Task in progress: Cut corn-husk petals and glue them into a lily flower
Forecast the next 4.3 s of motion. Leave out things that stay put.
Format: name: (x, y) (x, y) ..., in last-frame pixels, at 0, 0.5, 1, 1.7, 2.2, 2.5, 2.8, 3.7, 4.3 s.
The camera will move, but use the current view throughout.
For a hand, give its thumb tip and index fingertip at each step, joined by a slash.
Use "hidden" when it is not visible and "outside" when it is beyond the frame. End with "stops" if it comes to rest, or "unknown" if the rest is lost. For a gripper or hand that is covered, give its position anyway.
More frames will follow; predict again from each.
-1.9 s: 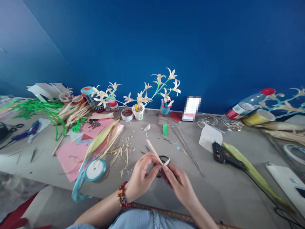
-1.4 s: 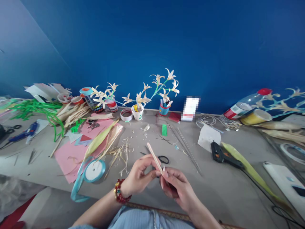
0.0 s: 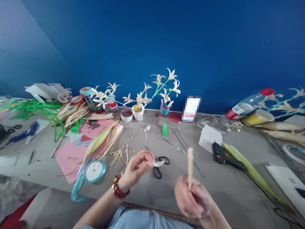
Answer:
wooden stick: (190, 175) (157, 162) (203, 172) (160, 168) (173, 158) (172, 157) (173, 158) (175, 155) (174, 155)
small corn-husk petal: (159, 163) (164, 166) (157, 163) (162, 181) (166, 175) (165, 176) (164, 182) (164, 179) (163, 177)
left hand: (155, 165)/(154, 167) (159, 168)/(158, 169) (153, 164)/(152, 166) (159, 175)/(158, 175) (157, 170)/(156, 173) (159, 171)/(158, 171) (160, 173)/(158, 174) (156, 169)/(155, 171) (155, 166)/(156, 167)
right hand: (183, 175)/(185, 197) (161, 169)/(164, 186) (191, 174)/(194, 200) (167, 175)/(173, 199) (167, 166)/(167, 168) (163, 165)/(164, 170) (165, 167)/(167, 171) (164, 165)/(169, 170) (164, 163)/(168, 167)

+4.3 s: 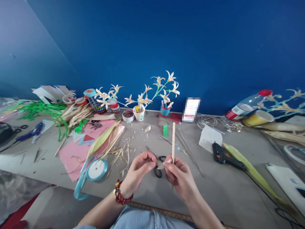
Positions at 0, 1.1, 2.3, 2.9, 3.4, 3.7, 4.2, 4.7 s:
wooden stick: (173, 153) (157, 157) (177, 161) (176, 163) (175, 162) (177, 162) (177, 161) (181, 165)
small corn-husk petal: (161, 167) (163, 161) (150, 142) (150, 128) stops
left hand: (155, 163)/(156, 165) (156, 164)/(156, 167) (146, 143)/(147, 145) (149, 131)/(150, 133) (153, 134)/(154, 134) (142, 129)/(143, 130) (137, 169)/(138, 167) (138, 163)/(138, 169)
right hand: (164, 161)/(168, 166) (161, 166)/(160, 177) (179, 166)/(179, 171) (178, 167)/(179, 173) (179, 168)/(179, 173) (180, 168)/(180, 170) (182, 169)/(182, 166) (185, 171)/(185, 170)

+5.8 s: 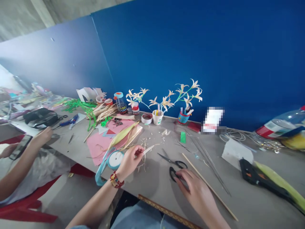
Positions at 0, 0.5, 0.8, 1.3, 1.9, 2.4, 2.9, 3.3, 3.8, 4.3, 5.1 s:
black-handled scissors: (173, 163) (173, 163) (173, 163) (173, 163) (173, 163) (173, 163) (173, 163) (173, 163) (173, 164) (171, 166) (173, 185)
narrow corn-husk strip: (148, 149) (175, 165) (174, 162) (175, 165) (171, 167) (171, 168) (170, 166) (170, 166) (162, 161) (161, 159) (156, 153)
left hand: (145, 153)/(146, 153) (168, 170)/(167, 171) (170, 170)/(167, 173) (169, 169)/(168, 175) (170, 168)/(168, 171) (171, 178)/(169, 182) (167, 176)/(166, 177) (167, 175)/(165, 178) (161, 168)/(160, 170) (159, 164)/(160, 167) (158, 156)/(155, 157)
right hand: (177, 178)/(176, 177) (170, 168)/(168, 170) (173, 163)/(171, 171) (176, 166)/(177, 175) (173, 172)/(176, 180) (173, 170)/(175, 179) (172, 169)/(174, 176) (171, 170)/(172, 175) (177, 176)/(176, 173) (178, 172)/(176, 168) (177, 197)/(170, 193)

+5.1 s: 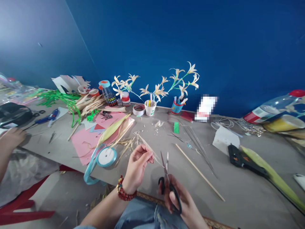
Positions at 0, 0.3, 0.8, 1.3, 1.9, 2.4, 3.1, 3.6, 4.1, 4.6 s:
black-handled scissors: (167, 179) (164, 183) (164, 176) (164, 174) (163, 175) (164, 176) (165, 177) (166, 177) (166, 178) (167, 180)
narrow corn-husk strip: (149, 148) (150, 149) (151, 150) (151, 150) (151, 149) (152, 148) (154, 149) (154, 149) (155, 150) (158, 154)
left hand: (151, 151)/(148, 153) (150, 149)/(148, 152) (154, 153)/(152, 157) (155, 153)/(153, 157) (155, 153)/(152, 156) (157, 155)/(154, 159) (158, 156)/(155, 158) (159, 158)/(155, 161) (162, 163)/(157, 165) (163, 165)/(158, 167)
right hand: (171, 191)/(164, 186) (168, 199)/(159, 187) (164, 186)/(161, 180) (163, 184)/(163, 182) (162, 182)/(165, 186) (163, 186)/(166, 186) (164, 188)/(168, 186) (165, 187)/(169, 187) (167, 188)/(171, 187) (168, 191)/(172, 187)

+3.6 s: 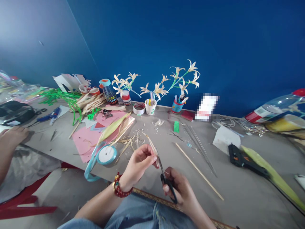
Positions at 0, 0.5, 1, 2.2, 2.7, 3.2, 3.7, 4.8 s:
black-handled scissors: (164, 175) (165, 175) (165, 177) (176, 161) (179, 158) (171, 172) (167, 175) (169, 175)
narrow corn-husk strip: (153, 148) (155, 148) (157, 153) (160, 163) (163, 163) (157, 154) stops
left hand: (158, 156)/(154, 159) (161, 161)/(156, 163) (162, 163)/(157, 165) (159, 168)/(156, 167) (160, 160)/(158, 159) (158, 155)/(158, 161) stops
right hand: (164, 185)/(168, 185) (166, 186)/(170, 185) (167, 189)/(170, 185) (165, 172)/(168, 165) (167, 164)/(174, 163) (168, 178)/(169, 176) (165, 185)/(169, 182) (165, 185)/(175, 184)

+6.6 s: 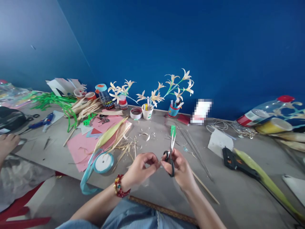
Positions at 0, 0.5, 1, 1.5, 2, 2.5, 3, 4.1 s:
black-handled scissors: (171, 153) (160, 170) (160, 169) (161, 168) (161, 168) (163, 170) (167, 167) (163, 169)
narrow corn-husk strip: (160, 163) (156, 155) (155, 155) (157, 155) (157, 155) (156, 157) (155, 162) (162, 165)
left hand: (158, 164)/(157, 169) (153, 158)/(154, 161) (153, 158)/(153, 162) (156, 158)/(153, 162) (158, 157)/(153, 162) (157, 158)/(154, 164) (157, 157)/(155, 164) (161, 165)/(158, 166)
right hand: (161, 161)/(167, 159) (158, 179)/(162, 177) (158, 177)/(164, 177) (160, 178)/(164, 177) (161, 178)/(165, 178) (162, 179)/(167, 179) (165, 173)/(173, 172) (164, 173)/(166, 174)

